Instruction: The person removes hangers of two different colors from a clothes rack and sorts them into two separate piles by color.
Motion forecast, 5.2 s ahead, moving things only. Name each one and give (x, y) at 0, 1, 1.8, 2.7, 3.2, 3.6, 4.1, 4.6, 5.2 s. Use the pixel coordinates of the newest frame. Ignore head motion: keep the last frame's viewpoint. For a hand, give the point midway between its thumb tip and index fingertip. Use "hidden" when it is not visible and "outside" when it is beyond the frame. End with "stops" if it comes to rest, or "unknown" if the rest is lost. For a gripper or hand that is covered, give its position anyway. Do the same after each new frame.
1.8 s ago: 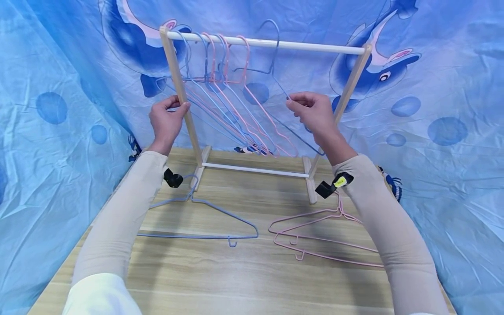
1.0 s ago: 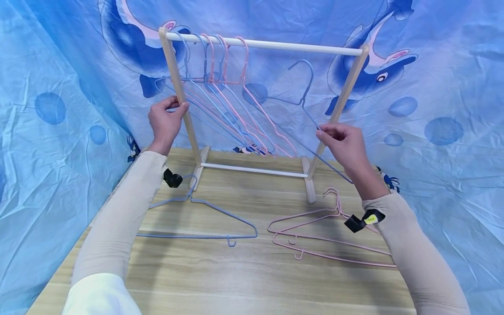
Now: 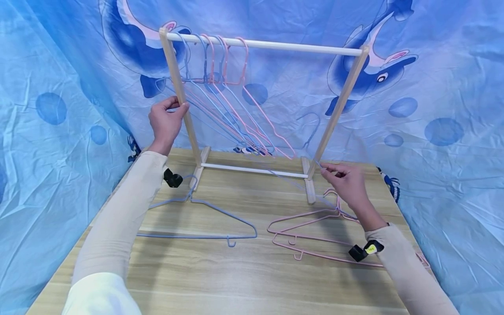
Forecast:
blue wire hanger: (302, 164) (255, 190) (207, 203) (192, 213) stops
right hand: (319, 168) (269, 193) (219, 199) (206, 206) (206, 209) (213, 205) (253, 189) (290, 173) (290, 128)

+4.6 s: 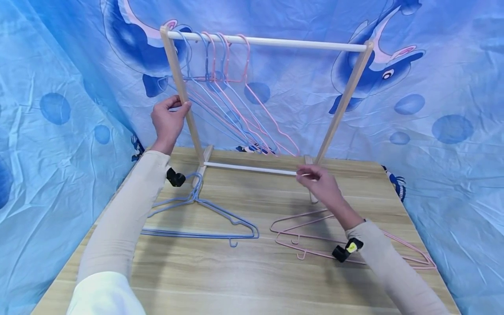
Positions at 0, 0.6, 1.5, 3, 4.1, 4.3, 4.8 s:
pink wire hanger: (248, 108) (248, 108) (249, 107) (297, 117) (352, 168) (349, 179) (347, 208)
right hand: (293, 173) (293, 127) (257, 107) (317, 124) (378, 175) (378, 186) (374, 208)

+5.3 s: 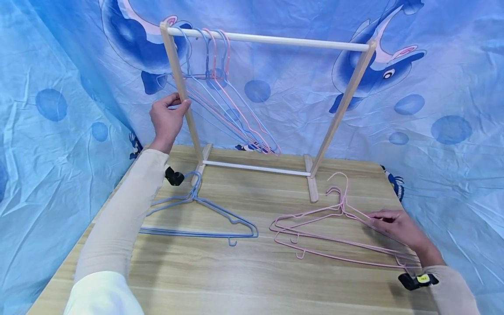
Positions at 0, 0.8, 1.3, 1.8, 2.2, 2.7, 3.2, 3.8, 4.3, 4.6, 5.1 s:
pink wire hanger: (230, 103) (230, 103) (230, 103) (230, 103) (230, 103) (230, 103) (230, 103) (233, 106) (233, 106) (236, 105) (242, 100)
right hand: (368, 221) (365, 226) (363, 226) (349, 178) (318, 139) (280, 110) (253, 110) (250, 113) (247, 114) (251, 113) (257, 105)

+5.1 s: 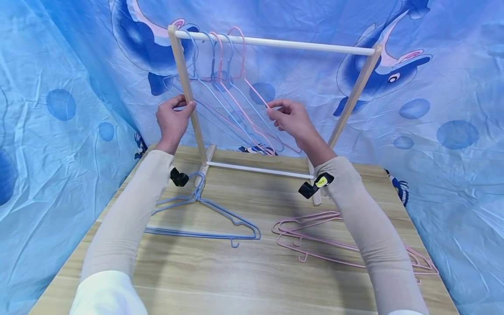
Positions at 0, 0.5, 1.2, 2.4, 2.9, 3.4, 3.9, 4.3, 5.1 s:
pink wire hanger: (247, 102) (256, 97) (283, 108) (342, 157) (356, 197) (359, 220) (352, 228) (347, 229) (345, 229)
right hand: (262, 107) (273, 104) (306, 116) (374, 167) (391, 204) (393, 225) (384, 233) (379, 236) (373, 221)

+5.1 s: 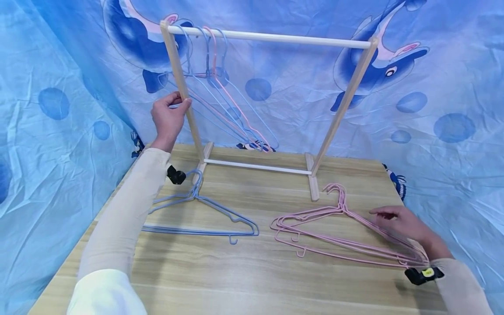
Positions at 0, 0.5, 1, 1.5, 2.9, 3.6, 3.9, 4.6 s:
light blue wire hanger: (228, 101) (228, 101) (228, 101) (228, 101) (253, 92) (285, 110) (293, 115) (289, 151)
right hand: (371, 216) (337, 162) (290, 118) (251, 102) (268, 96) (306, 111) (315, 120) (311, 151)

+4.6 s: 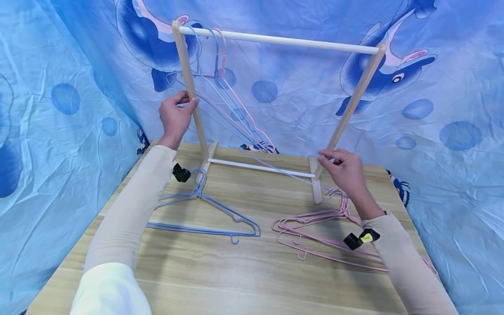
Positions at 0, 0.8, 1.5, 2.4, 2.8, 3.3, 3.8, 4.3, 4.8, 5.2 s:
light blue wire hanger: (294, 153) (255, 187) (217, 198) (197, 206) (198, 209) stops
right hand: (316, 154) (277, 185) (238, 193) (212, 201) (214, 204) (215, 207) (220, 205) (255, 190) (283, 151) (267, 119)

